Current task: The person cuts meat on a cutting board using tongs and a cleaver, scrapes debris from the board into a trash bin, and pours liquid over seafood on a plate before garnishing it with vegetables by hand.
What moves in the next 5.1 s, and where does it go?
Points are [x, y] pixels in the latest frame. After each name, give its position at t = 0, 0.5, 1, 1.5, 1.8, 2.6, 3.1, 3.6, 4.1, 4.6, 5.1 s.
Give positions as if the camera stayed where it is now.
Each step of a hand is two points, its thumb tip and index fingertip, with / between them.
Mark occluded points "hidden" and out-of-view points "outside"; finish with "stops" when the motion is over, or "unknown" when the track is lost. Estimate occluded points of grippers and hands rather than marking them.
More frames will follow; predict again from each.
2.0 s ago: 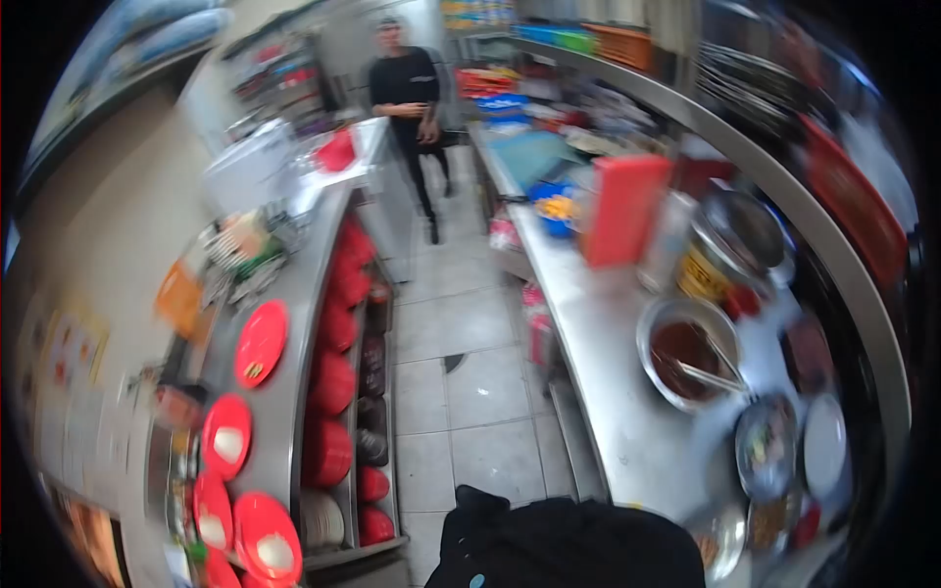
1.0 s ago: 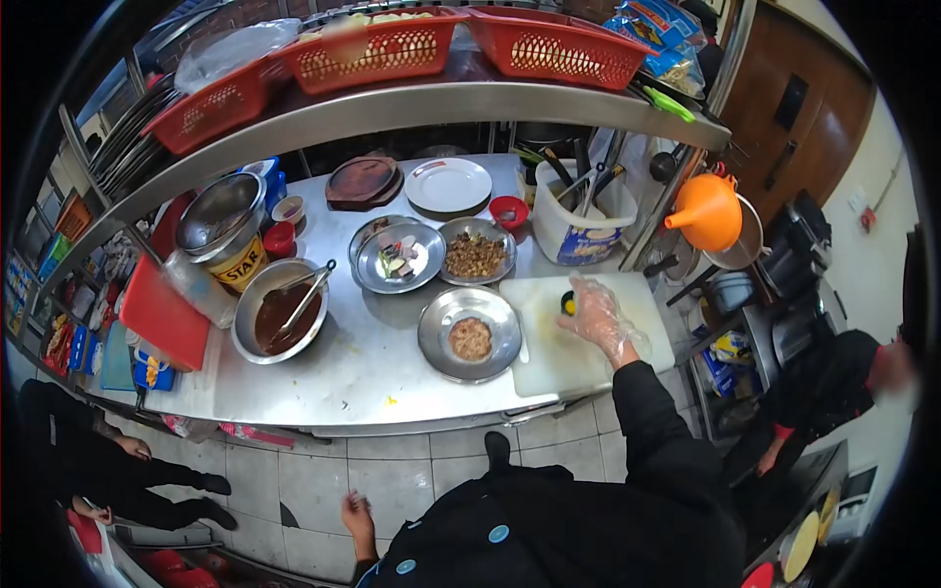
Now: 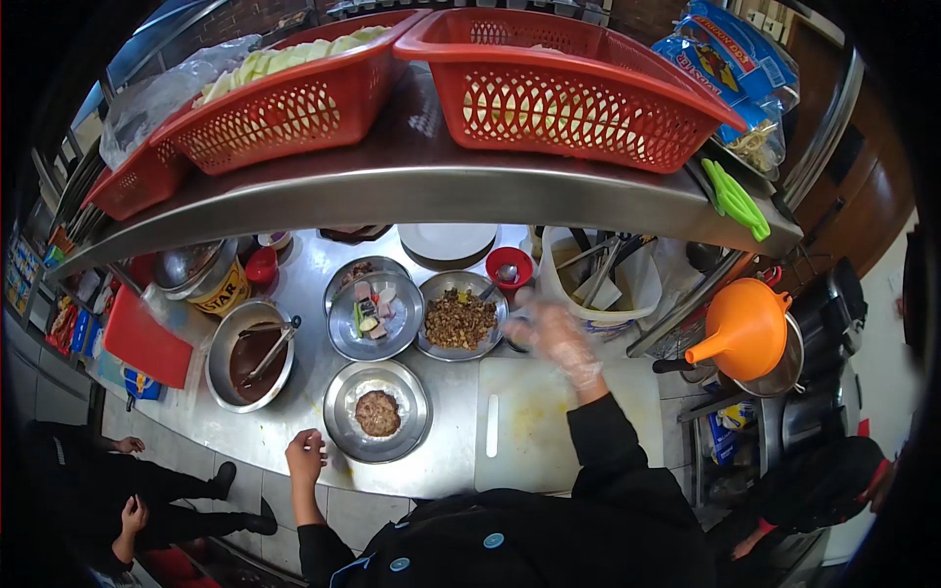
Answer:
metal tongs: [600, 275] [616, 274] [435, 322] [152, 281] [166, 279] [165, 274] [462, 398] [541, 430] [532, 423] stops
browned piece of meat: hidden hidden hidden [192, 267] [192, 267] [349, 337] [505, 389] [576, 428] [584, 432] stops
steel cleaver: hidden hidden hidden hidden hidden [619, 307] [645, 318] [653, 427] [626, 465] [648, 446] [581, 483]
left hand: [319, 434]/[320, 432] [465, 381]/[476, 375] [438, 318]/[466, 331] [159, 292]/[144, 285] [170, 284]/[167, 256] [168, 291]/[156, 260] [440, 426]/[439, 382] [528, 456]/[532, 419] [523, 436]/[511, 425] stops
right hand: [519, 320]/[538, 288] [605, 263]/[608, 251] [636, 306]/[634, 277] [626, 269]/[629, 250] [633, 259]/[635, 244] [638, 351]/[634, 320] [654, 366]/[649, 358] [659, 468]/[650, 464] [614, 530]/[634, 498] [619, 526]/[643, 495] [587, 539]/[601, 510]

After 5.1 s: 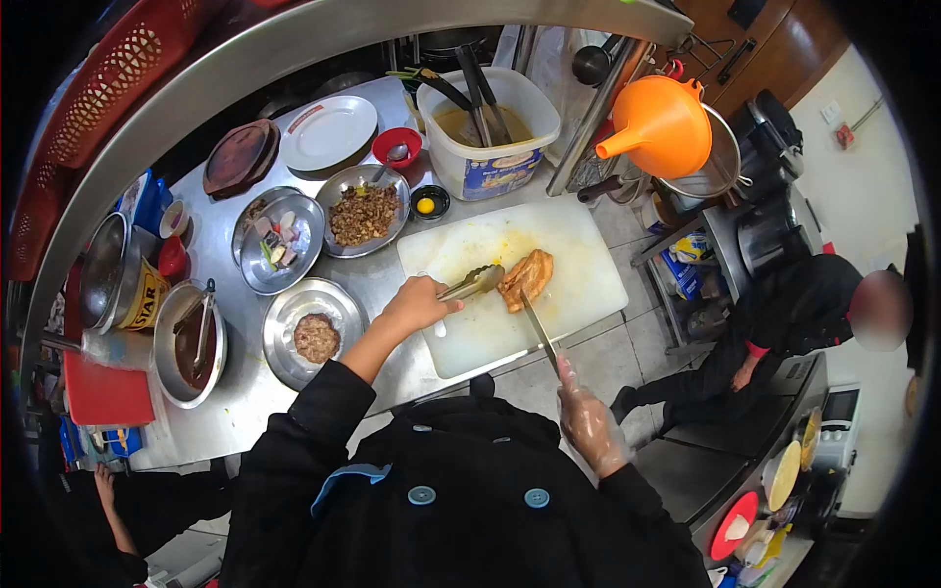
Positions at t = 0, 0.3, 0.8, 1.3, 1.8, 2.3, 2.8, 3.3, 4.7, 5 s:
metal tongs: [463, 288] [468, 287] [472, 288] [499, 290] [621, 533] outside outside [657, 557] [484, 115] [474, 108]
browned piece of meat: [525, 279] [525, 279] [525, 279] [563, 304] outside outside outside outside hidden hidden
steel cleaver: [540, 329] [578, 311] [546, 317] [548, 351] outside outside outside outside [508, 127] [508, 127]
left hand: [460, 306]/[449, 298] [467, 306]/[454, 303] [482, 312]/[469, 283] [491, 324]/[493, 287] [617, 568]/[643, 560] outside outside outside/[671, 572] [440, 75]/[472, 103] [458, 105]/[440, 104]
right hand: [572, 391]/[573, 353] [586, 368]/[598, 335] [572, 359]/[573, 334] [557, 399]/[569, 375] outside outside outside outside [524, 105]/[531, 102] [548, 237]/[549, 225]

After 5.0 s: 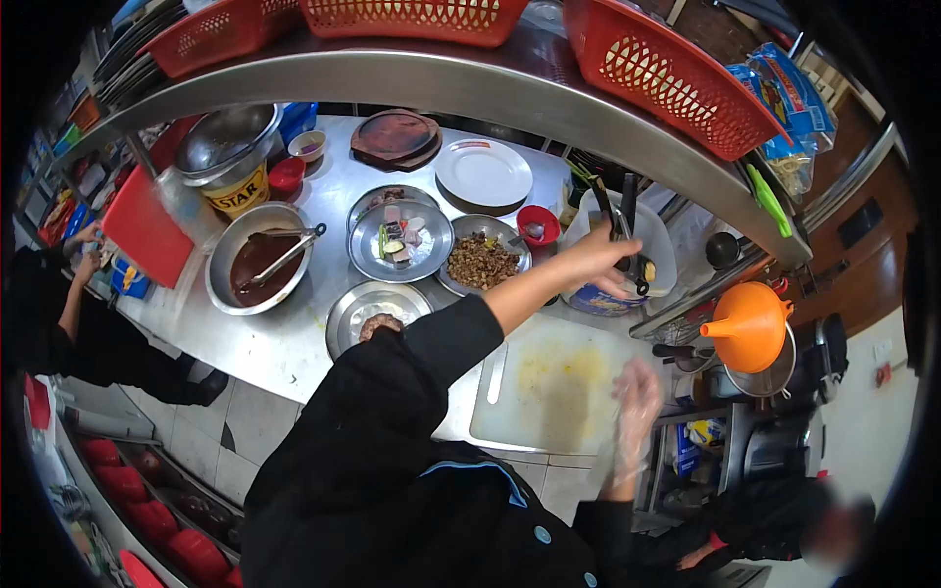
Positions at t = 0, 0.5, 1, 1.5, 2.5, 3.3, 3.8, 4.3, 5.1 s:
steel plate with meat patty: [376, 323] [376, 323] [376, 323] [376, 323] [388, 334] [516, 358] [407, 349] [429, 338] [431, 338]
steel cleaver: [644, 270] [644, 270] [644, 270] [644, 270] [644, 270] [644, 270] [638, 267] [658, 310] [534, 366]
steel plate with sliced vegetables: [400, 241] [400, 241] [412, 231] [370, 185] [359, 172] stops
steel plate with seafood: [387, 198] [387, 198] [379, 198] [324, 195] [324, 204] stops
left hand: [635, 241]/[612, 224] [354, 253]/[354, 247] [359, 231]/[362, 233] [343, 216]/[340, 217] [332, 344]/[333, 345] [459, 359]/[457, 363] [349, 362]/[351, 364] [369, 343]/[369, 341] [367, 340]/[367, 340]
right hand: [630, 373]/[632, 363] [559, 490]/[559, 485] [545, 478]/[548, 472] [532, 479]/[536, 470] [526, 508]/[529, 506] [551, 512]/[546, 514] [640, 250]/[640, 251] [644, 353]/[660, 329] [543, 431]/[556, 407]

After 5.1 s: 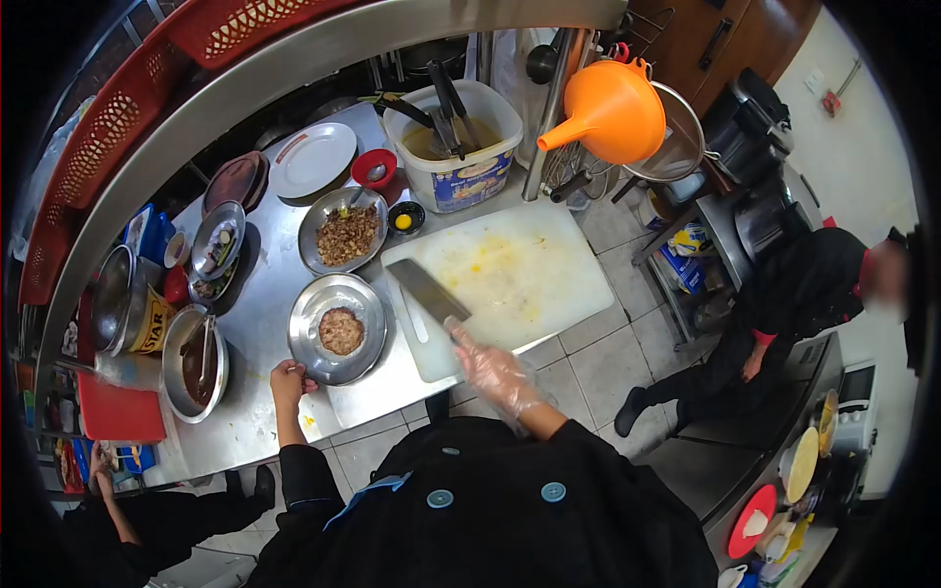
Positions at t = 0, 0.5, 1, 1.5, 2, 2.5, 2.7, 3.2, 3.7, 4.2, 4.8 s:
steel cleaver: [428, 291] [469, 312] [524, 264] [565, 264] [599, 244] [502, 287] [472, 286] [605, 238] [552, 292] [498, 317] [530, 286]
left hand: [301, 365]/[302, 364] [301, 366]/[301, 364] [437, 384]/[440, 363] [437, 376]/[441, 364] [437, 375]/[440, 364] [438, 373]/[440, 364] [439, 374]/[441, 365] [441, 375]/[440, 338] [449, 387]/[443, 348] stops
right hand: [477, 344]/[474, 315] [503, 378]/[499, 350] [528, 336]/[529, 309] [566, 336]/[568, 312] [613, 285]/[613, 270] [536, 350]/[536, 323] [509, 343]/[508, 316] [622, 276]/[622, 267] [581, 355]/[583, 329] [543, 373]/[539, 346] [568, 343]/[564, 321]

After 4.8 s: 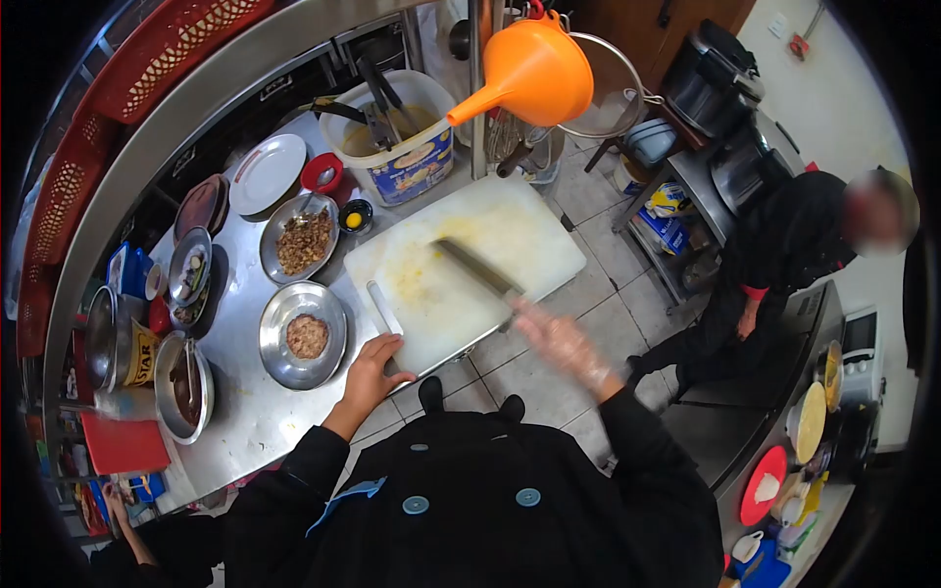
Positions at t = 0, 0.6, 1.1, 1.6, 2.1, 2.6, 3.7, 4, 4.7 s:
steel cleaver: [476, 268] [397, 275] [418, 296] [530, 221] [445, 345] [504, 258] [412, 329] [513, 224] [440, 277]
right hand: [522, 322]/[518, 299] [448, 317]/[445, 289] [470, 342]/[468, 318] [559, 278]/[558, 258] [508, 388]/[495, 363] [539, 320]/[540, 293] [477, 361]/[474, 336] [523, 288]/[525, 265] [491, 324]/[488, 301]

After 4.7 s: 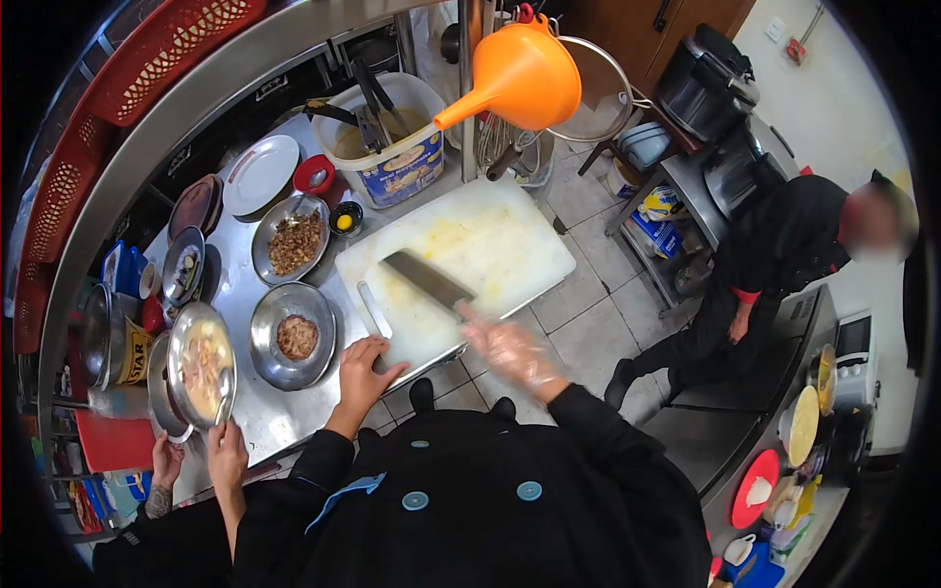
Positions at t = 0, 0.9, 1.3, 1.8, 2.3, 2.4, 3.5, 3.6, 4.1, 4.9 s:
steel cleaver: [428, 279] [543, 200] [502, 247] [500, 252] [557, 263] [555, 268] [560, 274] [570, 287] [617, 268] [368, 109]
left hand: [403, 367]/[388, 349] [392, 347]/[387, 348] [390, 344]/[383, 348] [390, 334]/[385, 339] [389, 335]/[375, 327] [381, 341]/[364, 333] [380, 341]/[363, 336] [380, 337]/[364, 336] [366, 324]/[351, 341] [338, 399]/[343, 409]
right hand: [478, 327]/[475, 303] [549, 243]/[551, 229] [534, 303]/[536, 281] [534, 324]/[534, 304] [566, 281]/[568, 289] [565, 284]/[564, 295] [570, 315]/[564, 295] [580, 328]/[575, 308] [627, 321]/[633, 304] [408, 128]/[372, 141]

